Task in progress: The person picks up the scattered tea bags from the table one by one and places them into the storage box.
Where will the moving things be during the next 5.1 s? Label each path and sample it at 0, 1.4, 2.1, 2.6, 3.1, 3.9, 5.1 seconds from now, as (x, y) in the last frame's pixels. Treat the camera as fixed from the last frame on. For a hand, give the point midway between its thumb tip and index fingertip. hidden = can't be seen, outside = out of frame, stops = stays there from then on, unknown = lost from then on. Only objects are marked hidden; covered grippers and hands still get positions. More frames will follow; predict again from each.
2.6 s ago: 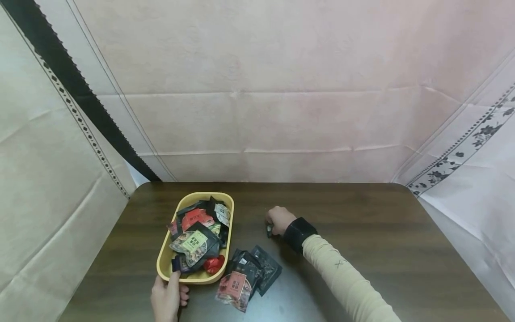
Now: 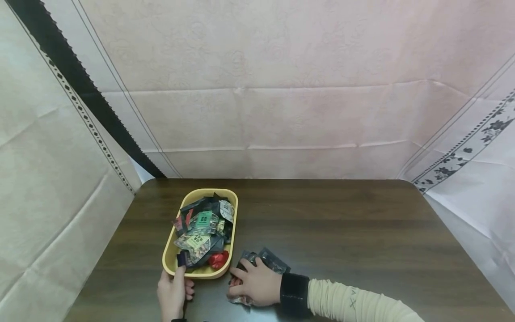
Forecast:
tea bag with pink label: (239, 288) (188, 237) (204, 237) stops
black tea bag with barcode: (274, 263) hidden hidden (261, 255) (262, 254) (213, 220) (220, 222)
black tea bag with barcode: hidden (272, 287) (272, 287) (272, 287) (272, 287) (272, 287) (273, 299)
right hand: (234, 297) (194, 236) (235, 252) (244, 279) (254, 252) (196, 217) (258, 308)

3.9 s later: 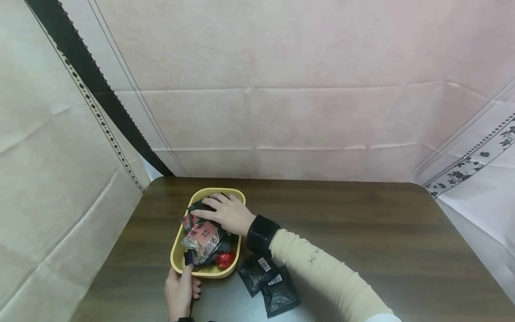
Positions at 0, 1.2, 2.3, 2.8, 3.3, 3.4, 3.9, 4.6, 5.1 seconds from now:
black tea bag with barcode: (220, 220) (227, 223) (227, 223) (227, 223) (227, 223) (227, 223) (227, 223) (227, 223) (256, 241)
black tea bag with barcode: (279, 292) (280, 302) (278, 286) (271, 229) (219, 196) (217, 196) (218, 187) stops
right hand: (203, 216) (264, 309) (274, 287) (273, 238) (217, 197) (213, 194) (228, 193) (274, 239) (248, 242)

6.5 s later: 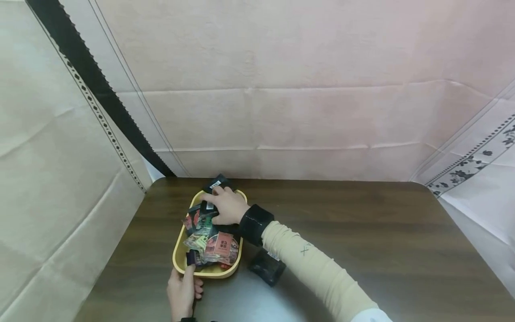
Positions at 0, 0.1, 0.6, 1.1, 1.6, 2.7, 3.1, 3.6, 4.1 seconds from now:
black tea bag with barcode: (211, 208) (209, 211) (227, 207) (233, 208) (233, 208) (233, 208) (233, 208) hidden hidden
black tea bag with barcode: (267, 267) (267, 267) (267, 267) (267, 267) (273, 269) (267, 254) (230, 221) (200, 224) (201, 230)
right hand: (203, 209) (197, 210) (216, 207) (257, 251) (256, 278) (262, 253) (227, 222) (197, 231) (199, 231)

